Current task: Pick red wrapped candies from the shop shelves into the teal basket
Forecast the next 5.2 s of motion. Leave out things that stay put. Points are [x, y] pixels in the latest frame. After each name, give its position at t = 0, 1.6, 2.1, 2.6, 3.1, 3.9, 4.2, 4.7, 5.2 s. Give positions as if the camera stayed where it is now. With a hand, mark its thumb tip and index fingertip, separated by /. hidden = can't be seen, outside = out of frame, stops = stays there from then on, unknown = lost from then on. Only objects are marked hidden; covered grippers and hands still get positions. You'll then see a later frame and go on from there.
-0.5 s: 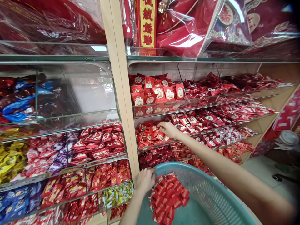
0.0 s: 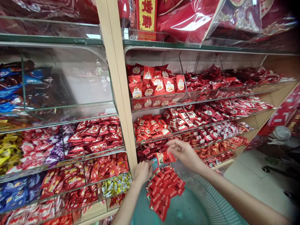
red wrapped candy: hidden hidden hidden hidden [161, 124] [169, 159] [169, 163] [167, 166] [164, 169]

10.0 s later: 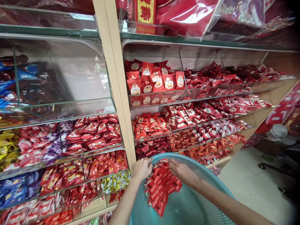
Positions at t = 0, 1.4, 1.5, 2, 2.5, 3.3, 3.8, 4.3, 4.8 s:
red wrapped candy: hidden [158, 130] [159, 135] [162, 163] [157, 166] hidden hidden hidden hidden

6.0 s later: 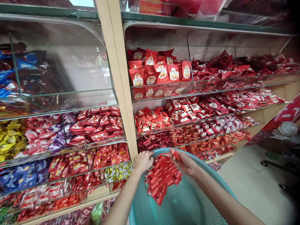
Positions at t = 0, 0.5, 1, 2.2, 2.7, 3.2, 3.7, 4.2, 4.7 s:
red wrapped candy: [175, 154] [160, 166] [156, 172] hidden hidden hidden hidden hidden hidden
red wrapped candy: hidden hidden hidden hidden hidden hidden [158, 123] [165, 119] [161, 163]
right hand: [172, 149]/[172, 150] [160, 173]/[158, 165] [158, 177]/[153, 166] [150, 174]/[150, 170] [147, 175]/[150, 168] [159, 125]/[159, 127] [161, 123]/[160, 122] [167, 115]/[165, 114] [167, 158]/[165, 157]

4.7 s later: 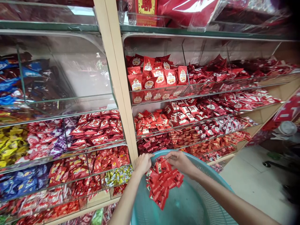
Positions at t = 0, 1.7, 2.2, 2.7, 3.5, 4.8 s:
red wrapped candy: hidden hidden hidden [164, 121] [167, 157] hidden
right hand: [167, 160]/[165, 159] [161, 126]/[162, 122] [161, 130]/[161, 123] [165, 126]/[165, 120] [167, 157]/[168, 154] [159, 133]/[158, 129]

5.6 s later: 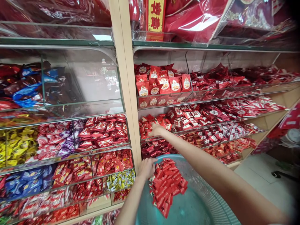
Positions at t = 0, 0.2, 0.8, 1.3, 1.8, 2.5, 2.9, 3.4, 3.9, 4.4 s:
teal plastic basket: [187, 196] [188, 195] [190, 199] [189, 202] [188, 199] [188, 199] [189, 200] [187, 202] [191, 204] [202, 212]
red wrapped candy: hidden [151, 131] [157, 124] [168, 158] [163, 161] hidden hidden hidden hidden hidden
left hand: [153, 164]/[157, 160] [153, 164]/[157, 159] [153, 164]/[157, 160] [153, 164]/[156, 160] [152, 163]/[156, 160] [152, 164]/[155, 157] [152, 163]/[155, 158] [153, 163]/[156, 158] [155, 164]/[158, 161] [160, 165]/[161, 162]
right hand: [149, 136]/[151, 127] [150, 136]/[152, 127] [158, 124]/[155, 119] [172, 151]/[169, 146] [160, 155]/[157, 152] [160, 159]/[156, 155] [159, 154]/[157, 153] [189, 151]/[186, 149] [188, 160]/[191, 164] [198, 166]/[201, 170]

